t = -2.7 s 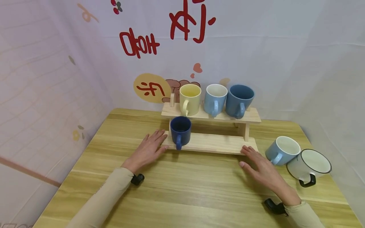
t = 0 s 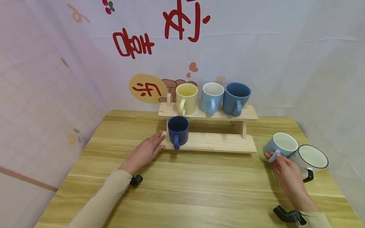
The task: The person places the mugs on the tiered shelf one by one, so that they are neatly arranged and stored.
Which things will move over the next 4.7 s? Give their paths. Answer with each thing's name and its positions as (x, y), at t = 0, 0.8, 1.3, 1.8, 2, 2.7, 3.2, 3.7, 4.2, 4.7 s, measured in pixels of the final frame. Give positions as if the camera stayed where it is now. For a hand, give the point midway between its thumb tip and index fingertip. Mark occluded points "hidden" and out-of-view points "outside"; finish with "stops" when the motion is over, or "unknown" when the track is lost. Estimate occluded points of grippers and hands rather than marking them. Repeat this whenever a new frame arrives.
light blue mug with white interior: (280, 146) (281, 145) (287, 140) (278, 137) (273, 138) (251, 135) (236, 134) (224, 134) (211, 133) (205, 133)
right hand: (274, 153) (277, 153) (283, 153) (276, 154) (272, 155) (252, 154) (238, 153) (224, 151) (211, 150) (204, 147)

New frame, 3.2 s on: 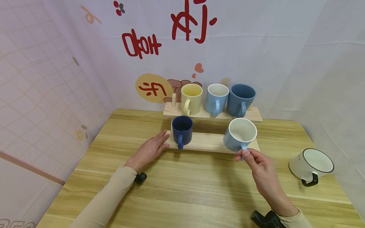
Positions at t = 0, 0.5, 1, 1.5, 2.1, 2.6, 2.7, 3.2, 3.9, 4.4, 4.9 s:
light blue mug with white interior: (240, 135) (227, 134) (215, 133) (208, 133) (205, 132) stops
right hand: (241, 154) (228, 151) (215, 150) (207, 147) (204, 145) (203, 144) (202, 144) (199, 145) (218, 150) (251, 152) (291, 154)

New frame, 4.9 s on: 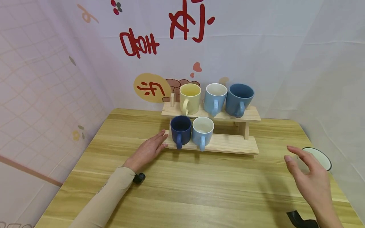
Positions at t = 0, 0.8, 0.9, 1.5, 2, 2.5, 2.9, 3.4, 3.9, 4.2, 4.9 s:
white mug with black rim and handle: (313, 161) (313, 161) (313, 161) (313, 161) (313, 161) (309, 164) (309, 164) (313, 160) (301, 152) (292, 146) (257, 140)
right hand: (290, 153) (332, 169) (333, 171) (328, 181) (318, 181) (311, 178) (313, 177) (319, 177) (308, 171) (299, 166) (264, 158)

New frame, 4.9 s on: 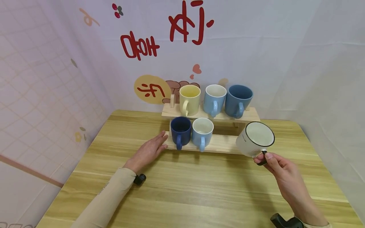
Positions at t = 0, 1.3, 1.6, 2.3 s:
white mug with black rim and handle: (255, 140) (230, 135) stops
right hand: (263, 159) (232, 149) (229, 147) (227, 145)

